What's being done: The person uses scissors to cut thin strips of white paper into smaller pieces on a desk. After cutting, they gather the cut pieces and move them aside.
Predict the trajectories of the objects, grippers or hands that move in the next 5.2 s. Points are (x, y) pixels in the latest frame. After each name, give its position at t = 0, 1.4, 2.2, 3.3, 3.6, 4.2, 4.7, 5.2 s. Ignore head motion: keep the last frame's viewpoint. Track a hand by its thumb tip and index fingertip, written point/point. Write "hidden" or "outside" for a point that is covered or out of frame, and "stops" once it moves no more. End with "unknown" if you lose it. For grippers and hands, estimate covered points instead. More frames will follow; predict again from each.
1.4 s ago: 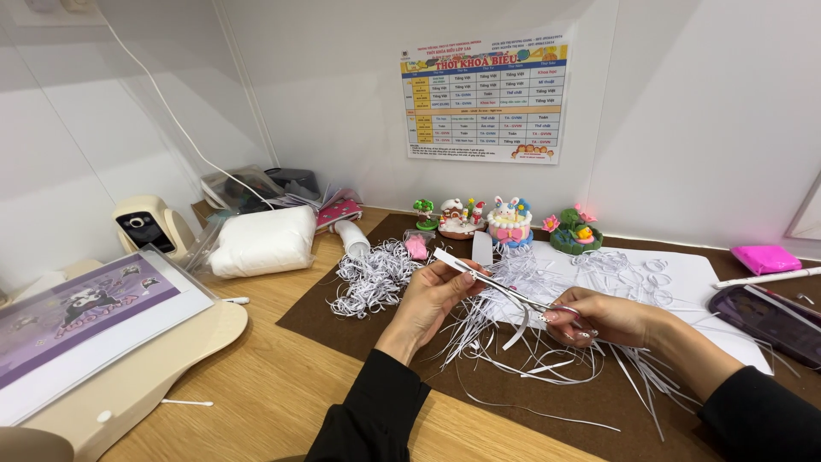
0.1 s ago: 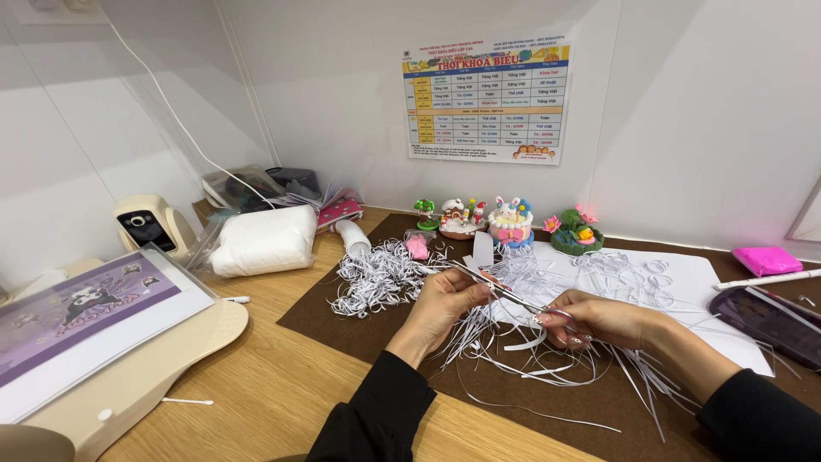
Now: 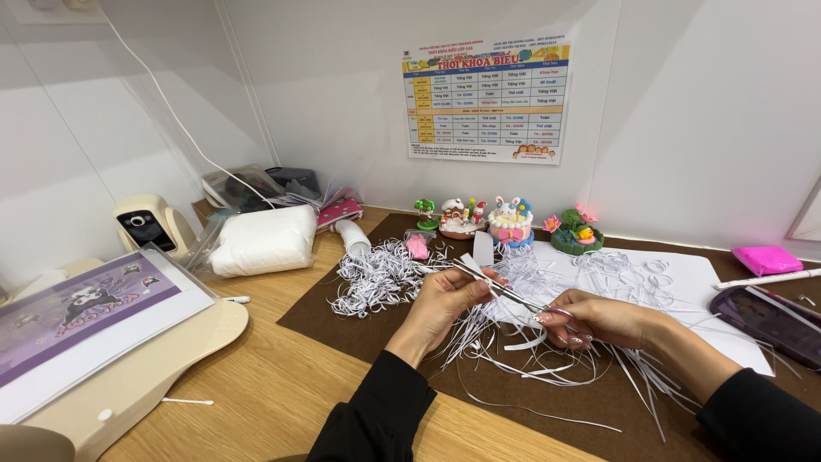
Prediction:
metal scissors: (523, 302) (526, 303) (528, 297) (564, 250) (566, 254) (667, 238) (695, 254) (690, 254)
bunch of thin cut paper strips: (520, 329) (520, 329) (520, 329) (520, 329) (520, 329) (521, 320) (520, 331) (451, 281)
left hand: (494, 282)/(497, 271) (485, 281)/(485, 268) (467, 268)/(470, 262) (439, 266)/(434, 242) (456, 278)/(460, 265) (516, 321)/(513, 291) (632, 380)/(607, 331) (459, 308)/(465, 281)
right hand: (537, 319)/(563, 341) (543, 319)/(570, 339) (544, 316)/(568, 337) (565, 261)/(549, 292) (563, 278)/(568, 257) (629, 242)/(611, 263) (667, 250)/(636, 267) (665, 253)/(637, 270)

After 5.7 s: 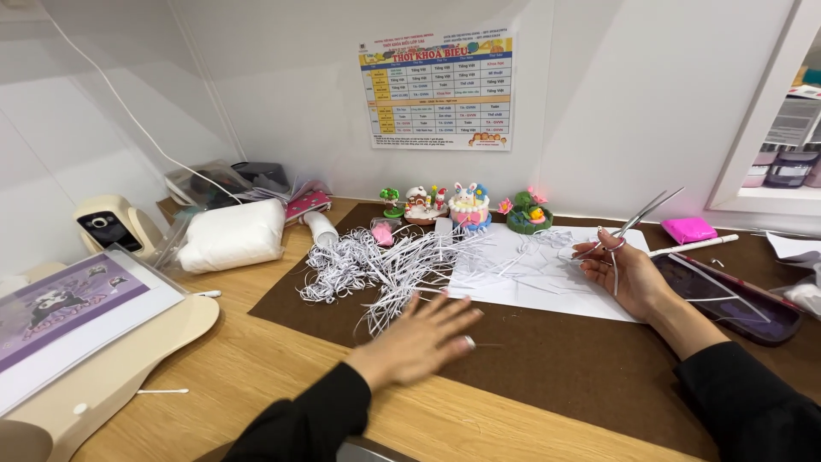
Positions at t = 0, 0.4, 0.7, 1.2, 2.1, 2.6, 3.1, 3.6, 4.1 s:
metal scissors: (622, 230) (625, 226) (620, 230) (619, 228) (630, 270) (664, 298) (639, 307) (650, 303) (657, 301)
bunch of thin cut paper strips: (405, 278) (405, 261) (385, 256) stops
white paper sheet: (549, 272) (549, 272) (549, 272) (548, 265) (532, 291) stops
bunny cake figurine: (468, 208) (468, 208) (468, 208) (468, 208) (468, 208) (468, 208) (480, 208) (587, 162) (618, 214)
left hand: (473, 340)/(478, 315) (426, 259)/(417, 251) (536, 271)/(531, 241) (517, 268)/(493, 255) (483, 228)/(476, 210) (483, 237)/(455, 176) (492, 226)/(447, 175) (604, 188)/(551, 122) (643, 246)/(589, 186)
right hand: (604, 228)/(577, 247) (603, 230)/(578, 248) (597, 232)/(575, 251) (593, 235)/(575, 253) (623, 285)/(608, 278) (632, 326)/(621, 327) (609, 339)/(612, 346) (618, 337)/(614, 340) (621, 337)/(623, 344)

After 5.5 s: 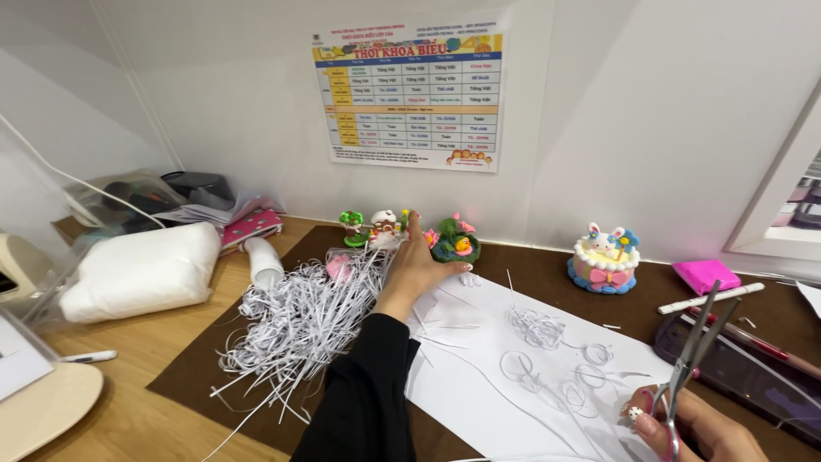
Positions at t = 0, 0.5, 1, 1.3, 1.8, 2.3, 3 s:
metal scissors: (681, 371) (678, 367) (679, 367) (679, 371) (674, 370) (671, 370) (663, 372)
bunch of thin cut paper strips: (314, 321) (336, 316) (316, 307) (293, 328) stops
small clump of curled paper strips: (539, 329) (539, 329) (539, 329) (539, 329) (494, 322) (332, 270) hidden
left hand: (468, 268)/(411, 211) (371, 305)/(360, 276) (333, 284)/(316, 260) (461, 288)/(462, 283) (471, 305)/(483, 303) (368, 271)/(359, 259) (454, 322)/(451, 306)

